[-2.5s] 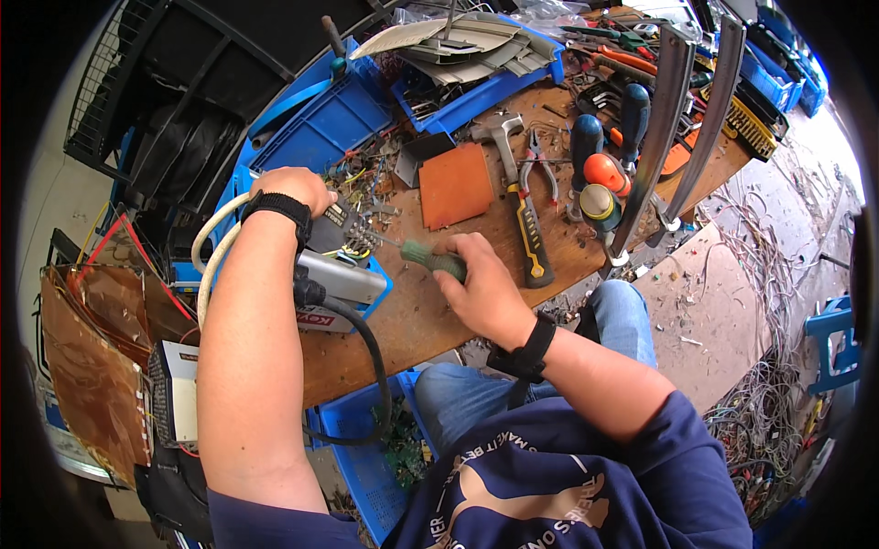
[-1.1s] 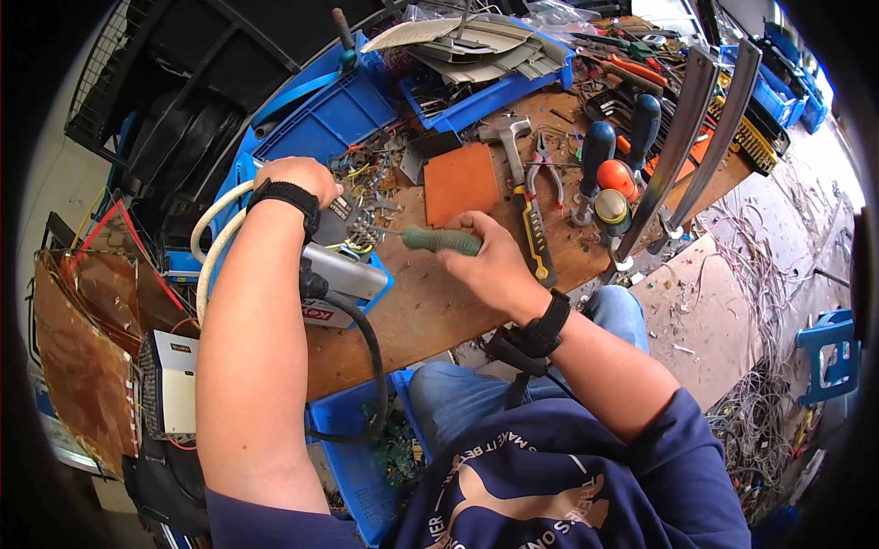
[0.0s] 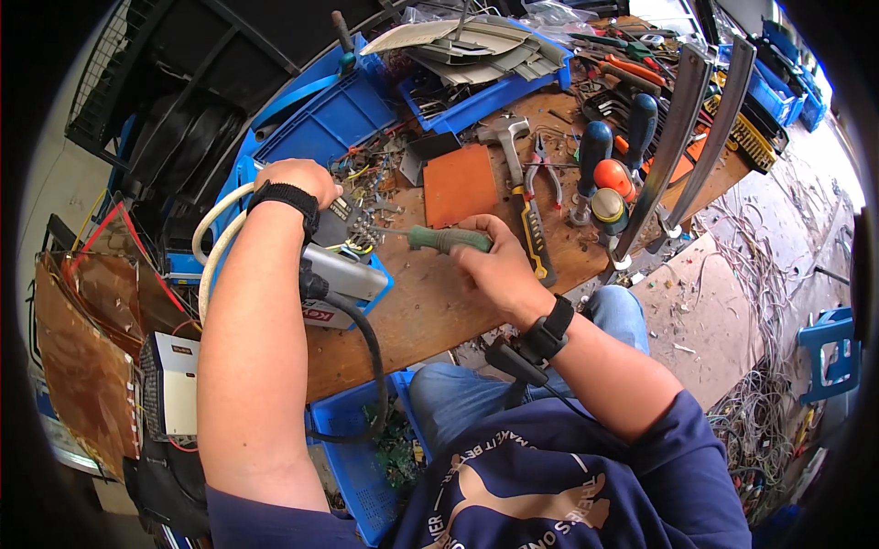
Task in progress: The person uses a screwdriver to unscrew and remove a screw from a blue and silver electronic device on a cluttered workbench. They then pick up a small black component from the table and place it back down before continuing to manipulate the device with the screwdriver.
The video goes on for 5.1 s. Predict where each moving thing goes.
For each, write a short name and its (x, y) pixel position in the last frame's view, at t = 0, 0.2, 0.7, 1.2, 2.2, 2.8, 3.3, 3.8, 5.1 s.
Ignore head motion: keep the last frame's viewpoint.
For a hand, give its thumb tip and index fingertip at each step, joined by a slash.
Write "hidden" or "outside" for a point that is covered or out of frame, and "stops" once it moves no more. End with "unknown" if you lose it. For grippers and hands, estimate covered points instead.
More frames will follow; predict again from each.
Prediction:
right hand: (455, 233)/(458, 231) (455, 241)/(457, 244) (465, 218)/(464, 223) (456, 243)/(462, 234) (453, 263)/(458, 239) (453, 265)/(457, 242) (453, 266)/(457, 243) (452, 264)/(456, 243) (471, 225)/(448, 245)

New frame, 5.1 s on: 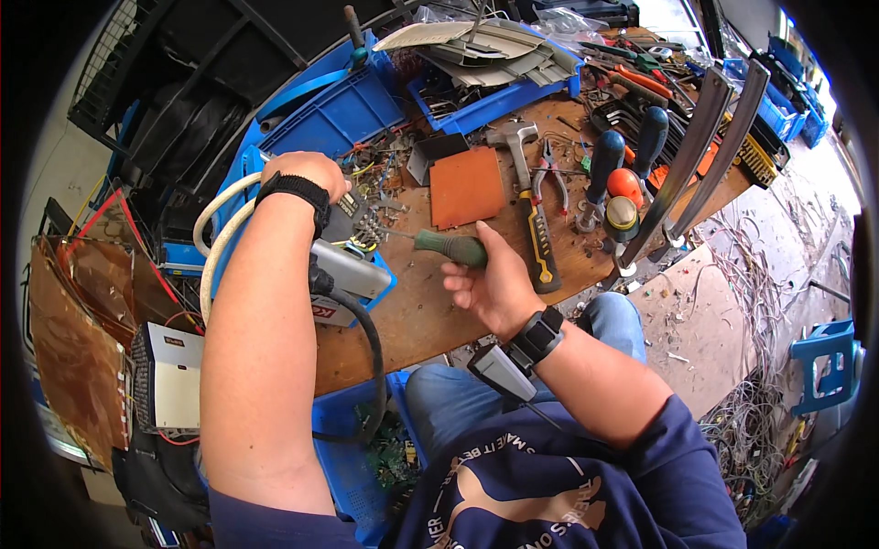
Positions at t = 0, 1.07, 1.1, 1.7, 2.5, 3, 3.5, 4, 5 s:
right hand: (479, 227)/(456, 245) (460, 236)/(459, 239) (462, 232)/(462, 234) (463, 239)/(466, 243) (462, 238)/(470, 231) (465, 231)/(464, 234) (469, 259)/(473, 244) (464, 260)/(467, 247) (463, 261)/(465, 250)

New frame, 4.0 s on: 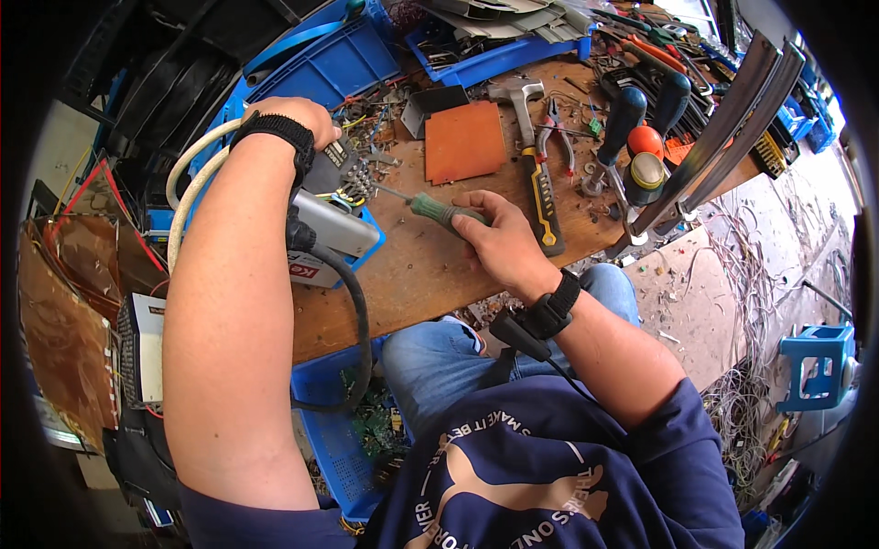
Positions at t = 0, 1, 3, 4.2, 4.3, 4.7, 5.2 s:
right hand: (458, 218)/(462, 205) (457, 219)/(459, 208) (447, 213)/(447, 217) (463, 196)/(443, 208) (455, 205)/(440, 221) (471, 180)/(460, 196) (453, 198)/(456, 211)

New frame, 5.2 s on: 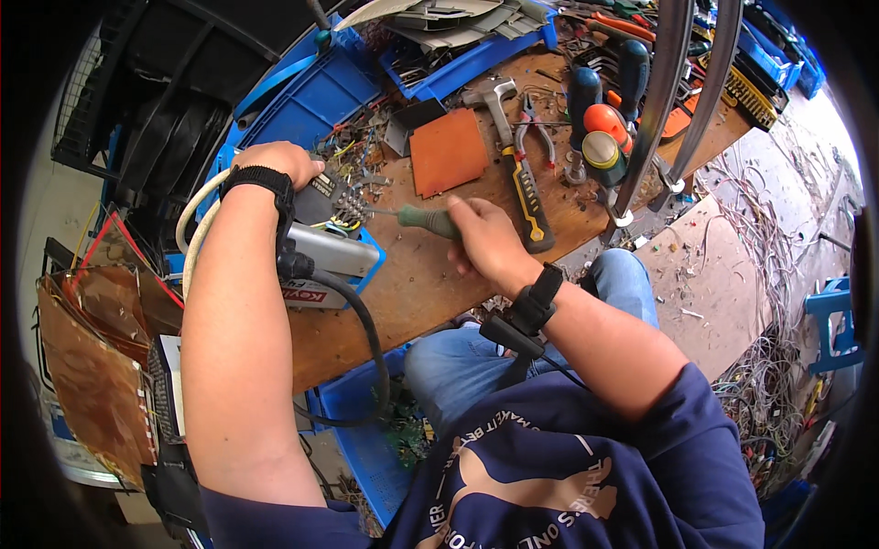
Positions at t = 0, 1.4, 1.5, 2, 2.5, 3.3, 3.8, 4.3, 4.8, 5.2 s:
green-handled screwdriver: (418, 218) (412, 258) (419, 262) (419, 237) (418, 232) (419, 232) (418, 233) (422, 221) (422, 211) (425, 211)
right hand: (439, 209)/(449, 220) (407, 237)/(414, 249) (413, 237)/(421, 249) (434, 252)/(439, 243) (434, 250)/(443, 227) (438, 247)/(445, 228) (437, 234)/(435, 245) (436, 221)/(439, 220) (466, 182)/(450, 195) (450, 197)/(453, 201)

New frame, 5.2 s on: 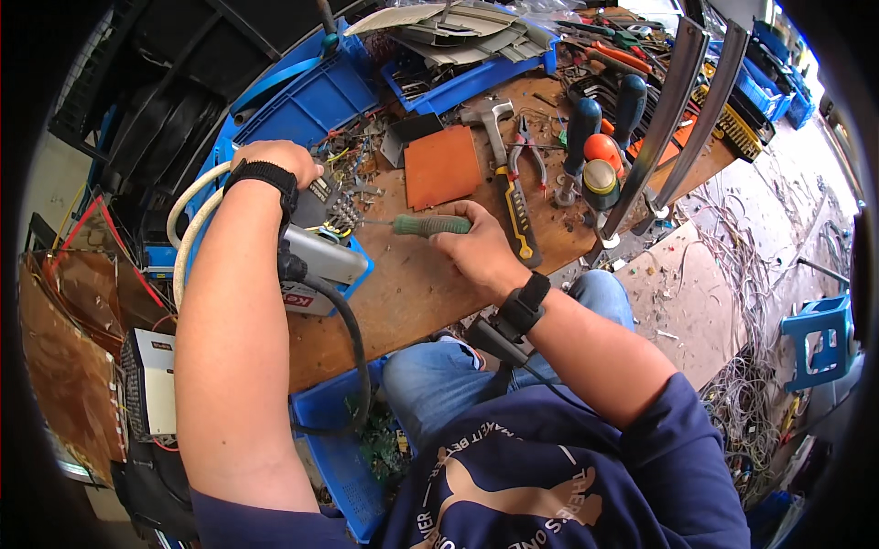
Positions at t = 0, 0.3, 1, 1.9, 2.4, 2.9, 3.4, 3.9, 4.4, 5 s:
green-handled screwdriver: (415, 225) (415, 228) (409, 233) (411, 238) (409, 245) (416, 253) (426, 253) (385, 253) (368, 268) (409, 263)
gray metal box with terminal block and white cables: (310, 199) (310, 200) (308, 201) (310, 200) (322, 196) (323, 183) stops
right hand: (440, 212)/(442, 217) (441, 221)/(445, 223) (430, 231)/(442, 223) (426, 241)/(439, 226) (431, 263)/(435, 233) (435, 268)/(433, 242) (450, 265)/(448, 239) (408, 277)/(405, 241) (391, 302)/(386, 262) (434, 291)/(431, 256)

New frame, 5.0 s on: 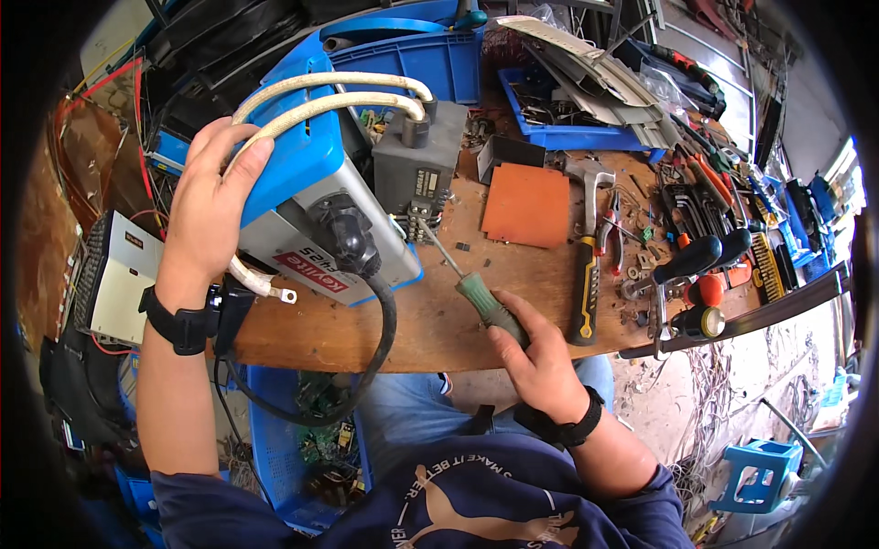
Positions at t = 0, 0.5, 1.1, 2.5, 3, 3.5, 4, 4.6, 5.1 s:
green-handled screwdriver: (478, 295) (521, 320) (541, 357) (514, 268) (509, 269) (505, 269) (516, 282) (520, 285) (523, 286)
left hand: (260, 143)/(252, 134) (259, 142)/(254, 132) (265, 137)/(249, 112) (248, 325)/(254, 318) (330, 359)/(322, 345) (462, 205)/(482, 149) (417, 180)/(435, 124) (430, 176)/(399, 130) (442, 167)/(396, 128)
right hand: (496, 336)/(502, 296) (538, 357)/(543, 325) (555, 390)/(559, 355) (543, 291)/(544, 277) (538, 283)/(539, 278) (519, 283)/(531, 289) (540, 309)/(541, 297) (539, 327)/(543, 292) (539, 323)/(547, 290)

